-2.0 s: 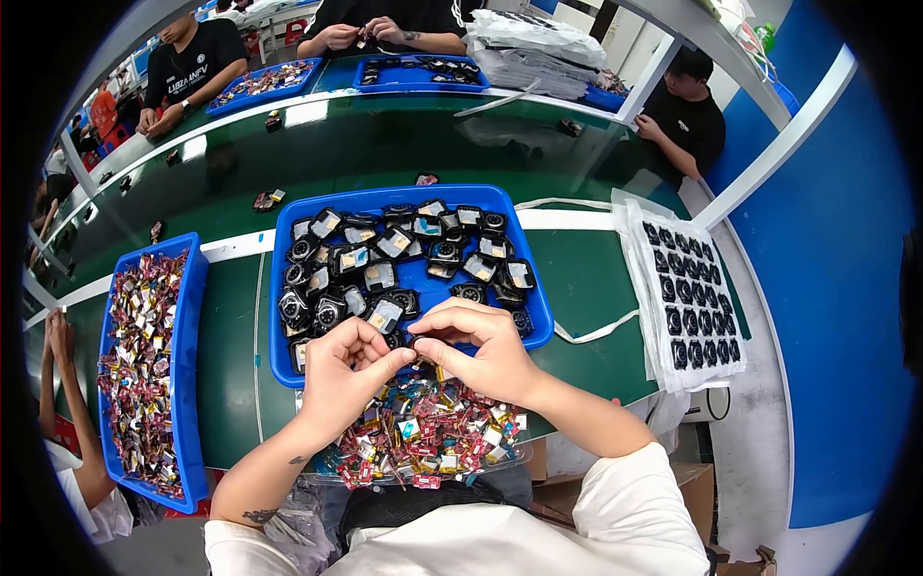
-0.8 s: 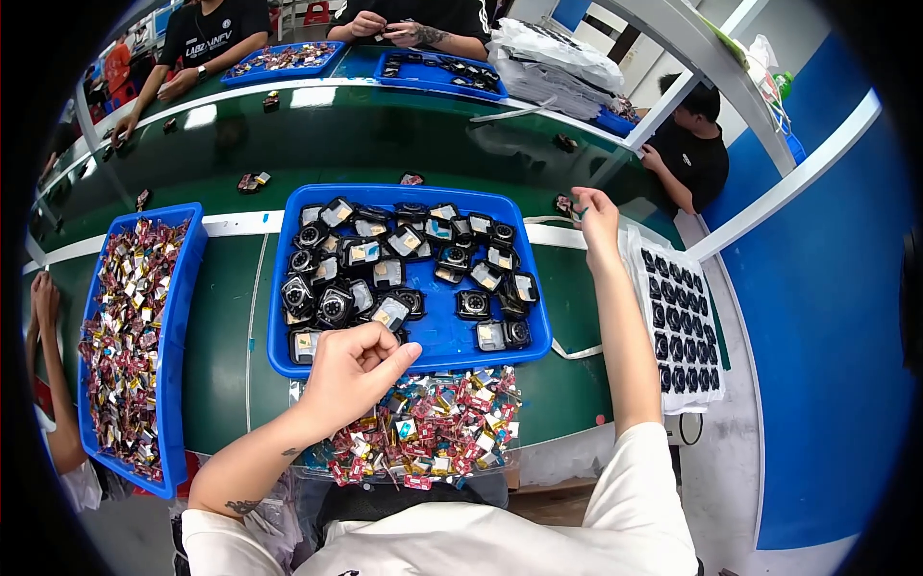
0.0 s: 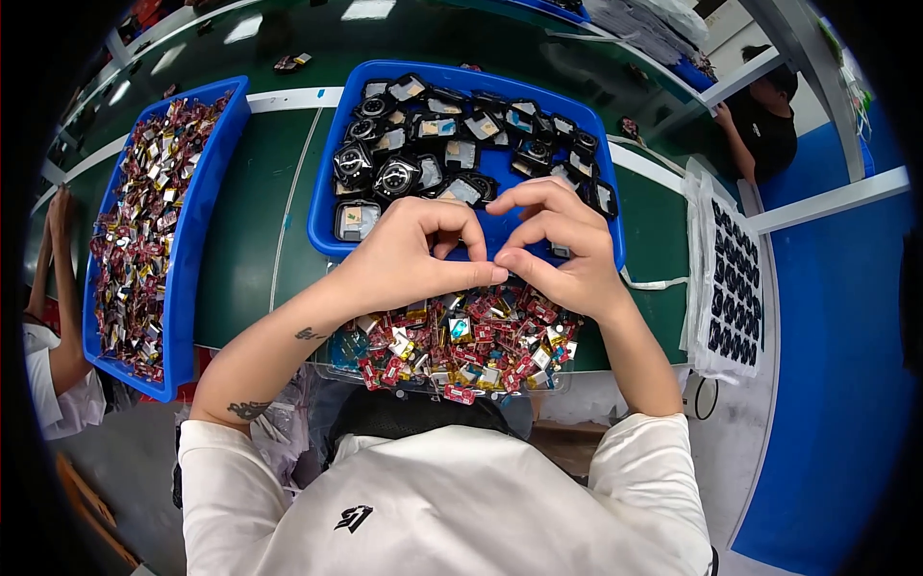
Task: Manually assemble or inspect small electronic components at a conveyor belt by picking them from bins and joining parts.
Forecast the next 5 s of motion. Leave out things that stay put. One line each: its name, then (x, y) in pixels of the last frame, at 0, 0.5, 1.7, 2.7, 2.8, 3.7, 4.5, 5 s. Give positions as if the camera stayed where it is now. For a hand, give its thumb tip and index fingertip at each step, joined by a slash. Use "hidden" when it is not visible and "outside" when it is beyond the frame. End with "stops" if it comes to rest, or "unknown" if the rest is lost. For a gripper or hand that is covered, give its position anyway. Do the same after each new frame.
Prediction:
red circuit board with battery: hidden (503, 285) (512, 219) (504, 242) (505, 241) (494, 238) (477, 237) (472, 239)
black watch case: (551, 200) (551, 200) (551, 200) (551, 200) (551, 200) (539, 198) (496, 248) (497, 246)
left hand: (482, 274)/(474, 263) (488, 259)/(481, 251) (477, 252)/(495, 231) (484, 259)/(479, 251) (486, 257)/(481, 252) (481, 247)/(476, 245) stops
right hand: (505, 254)/(517, 250) (516, 297)/(508, 280) (499, 270)/(515, 251) (520, 253)/(511, 237) (521, 252)/(515, 236) (535, 211)/(545, 185) (492, 268)/(477, 227) (492, 258)/(472, 223)

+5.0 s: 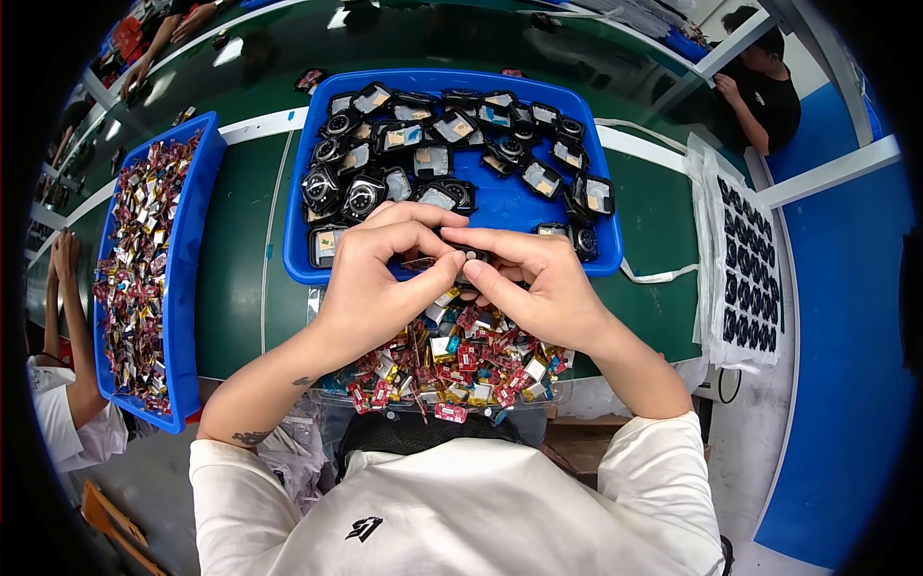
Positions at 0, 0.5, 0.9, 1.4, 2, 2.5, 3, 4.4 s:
red circuit board with battery: (430, 262) (469, 267) (478, 255) (481, 249) (613, 92) (626, 101) (565, 83) (565, 83)
black watch case: (473, 259) (481, 244) (495, 245) (492, 249) (622, 100) (631, 106) (556, 83) (556, 83)
left hand: (454, 263)/(451, 256) (458, 250)/(455, 233) (461, 266)/(457, 253) (459, 252)/(430, 252) (463, 261)/(444, 275) (460, 240)/(422, 280) (454, 242)/(431, 275) (467, 274)/(464, 253)
right hand: (472, 270)/(448, 235) (493, 241)/(470, 212) (486, 249)/(476, 220) (483, 261)/(477, 227) (619, 89)/(613, 82) (642, 88)/(634, 92) (535, 331)/(513, 299) (496, 271)/(489, 220)

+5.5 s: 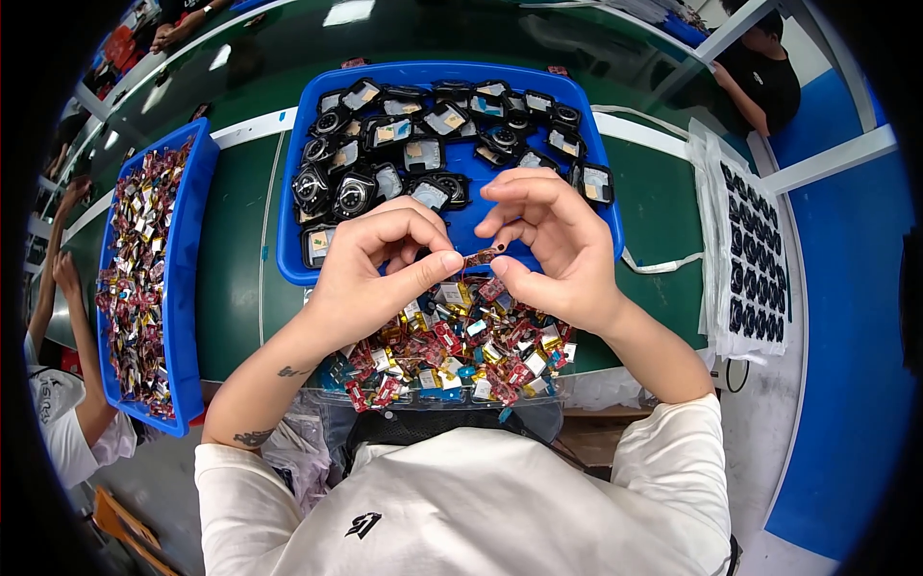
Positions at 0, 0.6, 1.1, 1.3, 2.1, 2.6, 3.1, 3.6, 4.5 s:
red circuit board with battery: (480, 258) (462, 263) (444, 261) (457, 231) (427, 252) (428, 254) (434, 263) (428, 286) (434, 282)
left hand: (458, 259)/(448, 258) (454, 278)/(460, 240) (460, 287)/(465, 239) (453, 255)/(459, 234) (454, 264)/(453, 253) (455, 262)/(454, 254) (458, 270)/(457, 261) (463, 304)/(462, 295) (475, 310)/(472, 303)
right hand: (497, 262)/(492, 201) (476, 282)/(485, 231) (483, 257)/(474, 234) (484, 251)/(479, 239) (489, 265)/(487, 246) (492, 256)/(488, 245) (488, 266)/(494, 248) (489, 259)/(502, 223) (406, 227)/(377, 183)

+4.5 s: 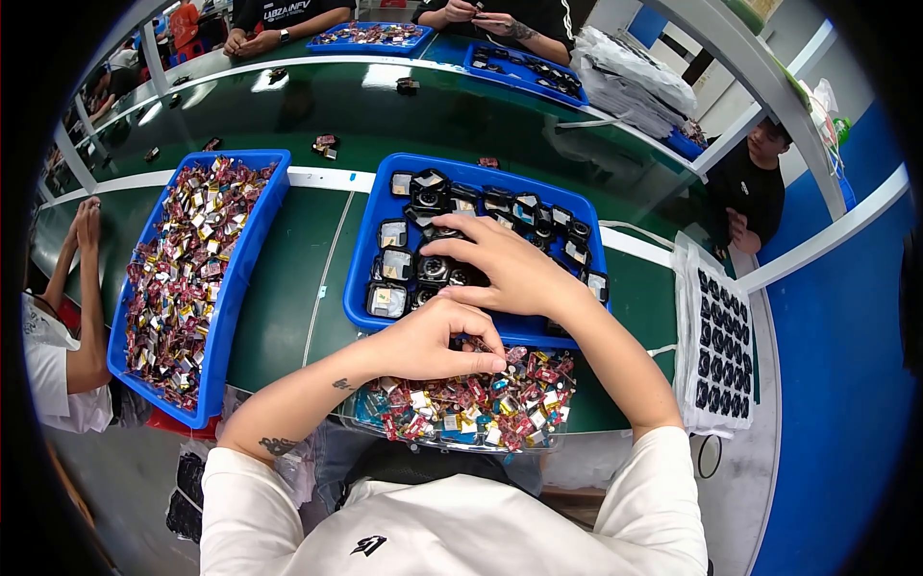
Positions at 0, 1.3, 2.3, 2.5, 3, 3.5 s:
red circuit board with battery: (470, 343) (470, 328) (474, 320) (452, 303) (463, 318) (463, 317)
black watch case: hidden (552, 263) (531, 292) (528, 295) (505, 316) (500, 317)
left hand: (500, 368)/(496, 363) (494, 338)/(492, 337) (488, 321)/(486, 320) (483, 309)/(479, 304) (486, 322)/(484, 318) (484, 319)/(480, 315)
right hand: (450, 297)/(434, 258) (554, 262)/(554, 249) (525, 291)/(524, 269) (522, 291)/(521, 271) (500, 323)/(492, 295) (498, 323)/(490, 296)

